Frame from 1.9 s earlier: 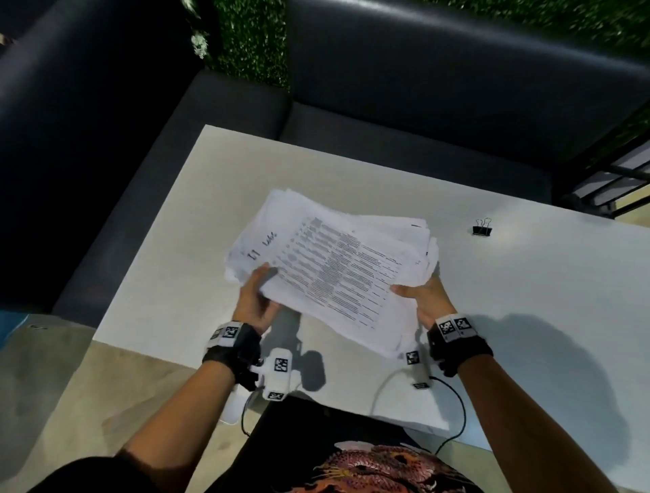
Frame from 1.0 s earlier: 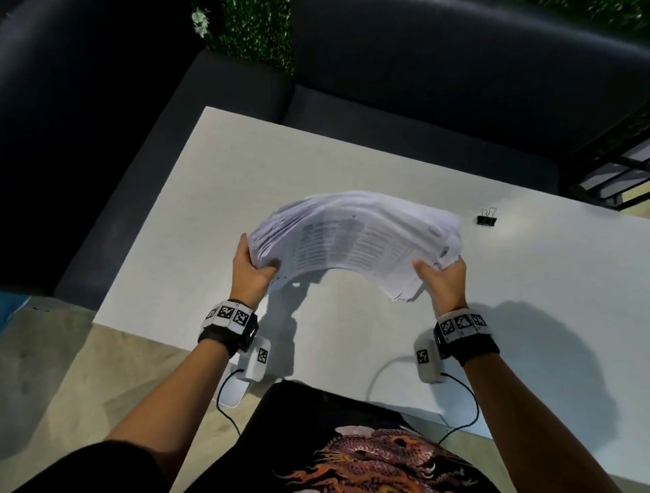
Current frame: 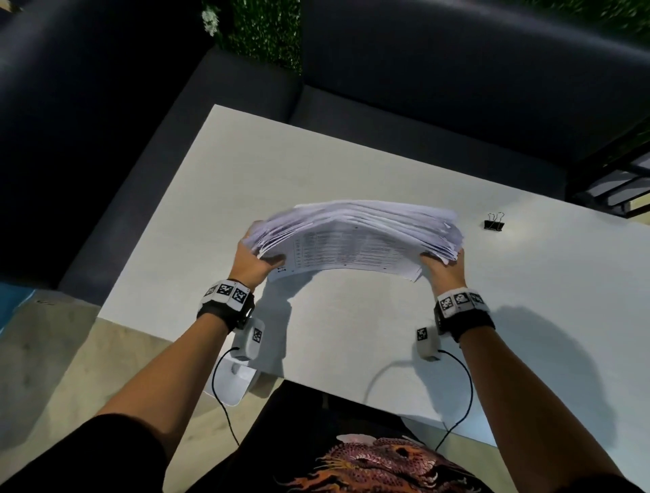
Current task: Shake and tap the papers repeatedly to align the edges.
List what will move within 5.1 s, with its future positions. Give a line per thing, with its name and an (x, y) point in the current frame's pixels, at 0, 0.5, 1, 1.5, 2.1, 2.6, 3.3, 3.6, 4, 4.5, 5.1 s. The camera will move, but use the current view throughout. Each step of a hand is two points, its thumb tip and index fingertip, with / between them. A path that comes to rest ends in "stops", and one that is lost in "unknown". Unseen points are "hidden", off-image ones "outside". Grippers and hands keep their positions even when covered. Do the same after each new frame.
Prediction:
stack of printed papers: (350, 237) (361, 209) (347, 244) (350, 255) (347, 267) (351, 284) (363, 279) (365, 259) (362, 225) (362, 222) (361, 219)
left hand: (286, 259)/(279, 228) (279, 217)/(276, 208) (279, 264)/(275, 246) (284, 263)/(284, 247) (299, 288)/(296, 282) (309, 323)/(313, 357) (320, 289)/(303, 250) (327, 259)/(320, 238) (312, 233)/(295, 190) (302, 238)/(303, 199) (324, 228)/(316, 198)
right hand: (418, 249)/(433, 229) (428, 226)/(449, 214) (416, 248)/(414, 250) (411, 253)/(413, 252) (404, 276)/(390, 287) (382, 298)/(379, 295) (387, 283)/(395, 264) (386, 261)/(398, 240) (403, 250)/(413, 226) (404, 242)/(408, 228) (403, 236)/(406, 216)

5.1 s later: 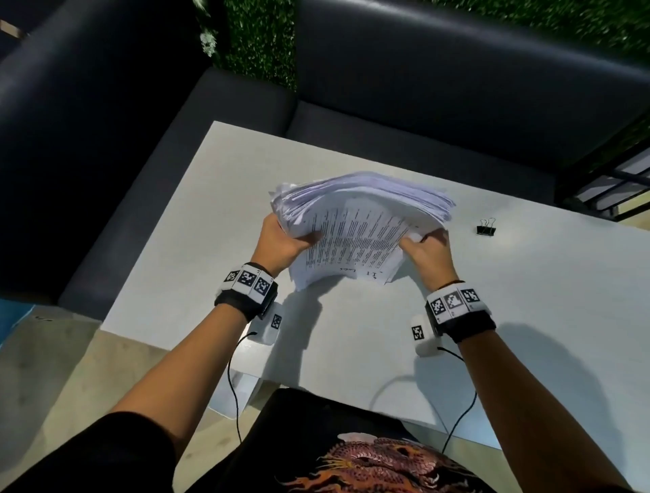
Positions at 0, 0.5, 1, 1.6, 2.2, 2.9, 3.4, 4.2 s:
stack of printed papers: (357, 226) (341, 225) (342, 225) (324, 208) (344, 301) (339, 238) (336, 244) (335, 282)
left hand: (323, 235)/(314, 206) (323, 230)/(317, 197) (324, 233)/(320, 198) (288, 215)/(289, 220) (267, 294)/(271, 297) (278, 260)/(265, 243) (274, 271)/(263, 254) (304, 310)/(296, 302)
right hand: (398, 241)/(400, 222) (350, 222)/(333, 155) (353, 205)/(328, 135) (381, 267)/(407, 251) (393, 311)/(393, 295) (406, 268)/(415, 255) (402, 276)/(404, 272) (380, 291)/(378, 289)

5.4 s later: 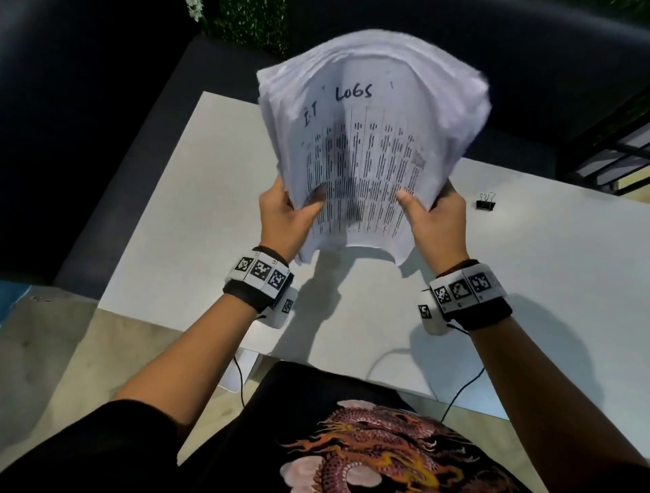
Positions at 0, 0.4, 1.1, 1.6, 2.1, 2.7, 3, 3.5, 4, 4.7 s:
stack of printed papers: (364, 152) (355, 205) (354, 217) (361, 195) (354, 203) (341, 207) (338, 205) (343, 204) (342, 201) (348, 209)
left hand: (321, 189)/(308, 176) (321, 220)/(301, 196) (304, 218)/(309, 192) (308, 198)/(282, 163) (298, 195)/(294, 159) (294, 208)/(283, 171) (294, 197)/(281, 167) (294, 217)/(286, 195) (291, 227)/(291, 208) (307, 212)/(292, 181)
right hand: (401, 190)/(411, 176) (382, 234)/(392, 220) (390, 223)/(394, 217) (408, 206)/(410, 205) (409, 201)/(419, 170) (393, 212)/(406, 182) (392, 193)/(398, 172) (385, 225)/(399, 188) (374, 242)/(382, 209) (392, 215)/(401, 192)

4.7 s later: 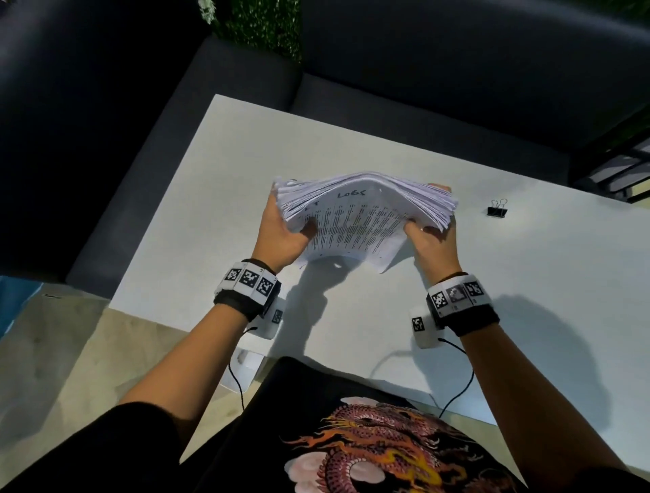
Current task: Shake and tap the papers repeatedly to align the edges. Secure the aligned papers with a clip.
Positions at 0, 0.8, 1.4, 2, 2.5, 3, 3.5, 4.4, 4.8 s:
stack of printed papers: (361, 215) (349, 212) (346, 203) (345, 210) (366, 278) (373, 286) stops
black binder clip: (497, 210) (497, 210) (497, 210) (497, 210) (497, 210) (497, 210) (497, 210) (405, 217) (376, 208)
left hand: (319, 218)/(304, 186) (312, 206)/(313, 187) (303, 203)/(278, 176) (302, 210)/(286, 175) (336, 249)/(328, 214) (347, 231)/(344, 206) (345, 216)/(356, 202) (354, 216)/(360, 207) (351, 223)/(357, 212)
right hand: (405, 222)/(414, 199) (409, 191)/(407, 158) (394, 212)/(403, 188) (391, 210)/(398, 187) (407, 251)/(404, 231) (416, 239)/(412, 222) (516, 203)/(508, 188) (412, 228)/(405, 208) (382, 213)/(381, 202)

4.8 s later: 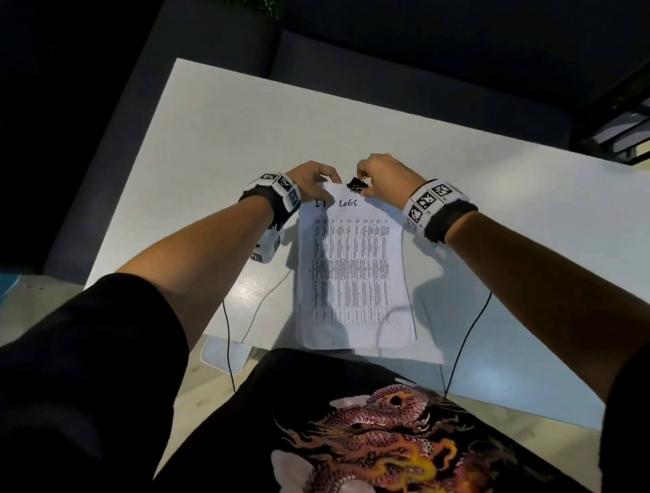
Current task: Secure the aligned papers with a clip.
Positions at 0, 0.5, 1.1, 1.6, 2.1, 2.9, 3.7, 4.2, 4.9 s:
stack of printed papers: (352, 268) (353, 266) (351, 269) (349, 267) (346, 262) (347, 263) (351, 243) (423, 228) (509, 260)
black binder clip: (356, 185) (357, 180) (357, 191) (360, 191) (355, 183) (351, 186) (352, 158) (428, 158) (526, 189)
left hand: (331, 203)/(337, 190) (334, 202)/(343, 185) (328, 200)/(347, 190) (322, 194)/(343, 189) (328, 193)/(325, 182) (324, 188)/(321, 198) (319, 161)/(318, 169) (383, 259)/(374, 236) (471, 286)/(454, 252)
right hand: (364, 191)/(362, 178) (366, 188)/(376, 181) (375, 184)/(382, 187) (372, 189)/(380, 181) (368, 183)/(368, 184) (350, 222)/(349, 166) (374, 275)/(375, 256) (441, 250)/(452, 231) (552, 296)/(566, 286)

